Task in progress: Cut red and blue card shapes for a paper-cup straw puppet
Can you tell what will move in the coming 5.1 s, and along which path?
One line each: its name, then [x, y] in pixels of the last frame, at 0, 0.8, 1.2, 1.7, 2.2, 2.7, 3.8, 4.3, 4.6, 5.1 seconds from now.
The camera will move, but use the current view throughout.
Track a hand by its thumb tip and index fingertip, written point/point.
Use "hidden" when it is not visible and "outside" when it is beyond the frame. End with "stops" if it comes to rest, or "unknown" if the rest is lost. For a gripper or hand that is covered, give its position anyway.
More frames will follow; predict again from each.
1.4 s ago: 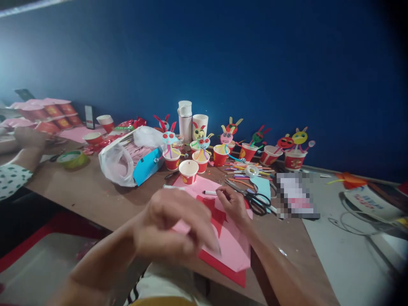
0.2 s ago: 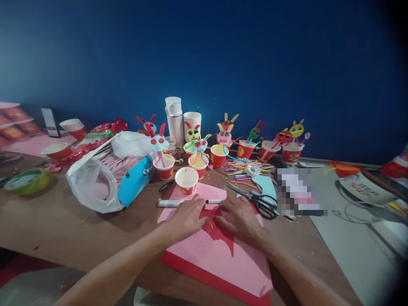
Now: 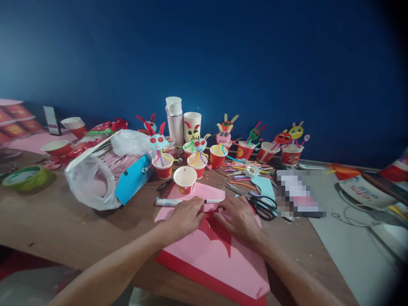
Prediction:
red card with scalloped cut edges: [214, 226] [216, 225] [217, 227] [219, 229] [233, 200] [217, 219] [236, 190] [228, 203] [227, 195] [224, 198]
left hand: [204, 212]/[202, 213] [204, 216]/[205, 217] [207, 222]/[208, 221] [214, 237]/[206, 231] [209, 216]/[206, 222] [210, 210]/[208, 211] [218, 237]/[225, 219] [217, 253]/[225, 238] [211, 232]/[220, 226] [208, 256]/[222, 250]
right hand: [218, 211]/[219, 209] [221, 213]/[218, 215] [225, 215]/[224, 219] [229, 218]/[230, 220] [244, 193]/[245, 195] [228, 203]/[226, 209] [246, 197]/[246, 196] [239, 206]/[238, 207] [238, 202]/[237, 201] [238, 205]/[235, 204]

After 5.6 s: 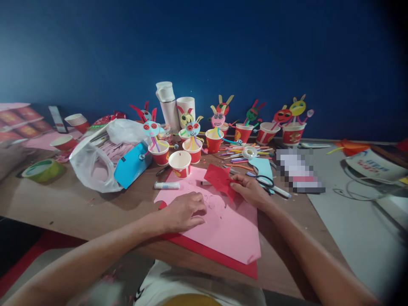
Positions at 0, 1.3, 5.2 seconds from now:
red card with scalloped cut edges: [220, 180] [218, 182] [216, 202]
left hand: [206, 220]/[205, 218] [138, 126]/[140, 130] unknown

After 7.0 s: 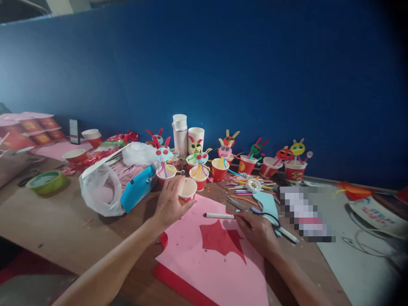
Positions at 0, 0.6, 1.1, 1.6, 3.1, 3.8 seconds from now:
empty red paper cup: [187, 190] [188, 191] [204, 224] [176, 201] [175, 194] [175, 194]
left hand: [194, 200]/[187, 178] [193, 198]/[185, 176] [198, 240]/[205, 202] [176, 212]/[176, 179] [169, 201]/[175, 183] [217, 231]/[223, 234]
right hand: [238, 218]/[234, 216] [238, 219]/[232, 217] [239, 218]/[234, 217] [235, 216]/[230, 210] [234, 220]/[234, 222] [261, 191]/[259, 189]

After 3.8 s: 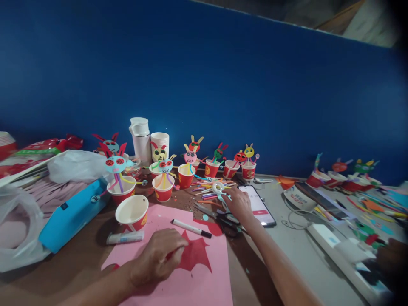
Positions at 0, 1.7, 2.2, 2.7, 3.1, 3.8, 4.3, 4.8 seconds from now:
small clear tape roll: [218, 187] [196, 203] stops
left hand: [181, 249]/[188, 250] [179, 244]/[186, 248] [180, 242]/[186, 243] [180, 241]/[185, 243] [179, 242]/[185, 245] [179, 243]/[184, 248] [179, 241]/[182, 248] [179, 237]/[182, 246]
right hand: [224, 194]/[222, 192] [218, 191]/[212, 187] [221, 192]/[215, 189] [226, 181]/[226, 182] [223, 183]/[223, 179] [225, 180]/[224, 180] [229, 184]/[226, 184] [232, 199]/[229, 201]

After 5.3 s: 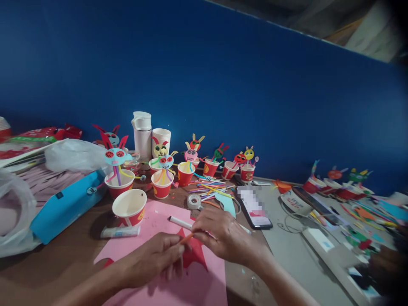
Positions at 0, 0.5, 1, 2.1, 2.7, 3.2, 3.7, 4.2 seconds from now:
orange straw: [185, 240] [174, 269] [170, 259] [172, 257] [172, 259] [174, 256] stops
left hand: [186, 242]/[187, 259] [189, 243]/[193, 267] [184, 237]/[187, 247] [182, 237]/[187, 251] stops
right hand: [197, 234]/[193, 237] [196, 229]/[196, 238] [219, 182]/[216, 182] [225, 181]/[226, 182] [218, 182]/[218, 183] [213, 182]/[213, 178] [215, 185]/[215, 185] [218, 192]/[218, 189]

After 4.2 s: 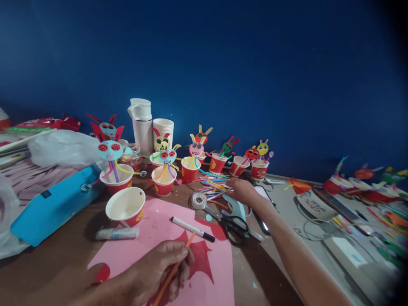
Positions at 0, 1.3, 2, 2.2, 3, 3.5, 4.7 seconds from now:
right hand: [226, 190]/[226, 187] [230, 193]/[228, 192] [224, 184]/[223, 182] [225, 184]/[224, 181] [233, 187]/[231, 184] [233, 200]/[235, 200] [220, 191]/[222, 190]

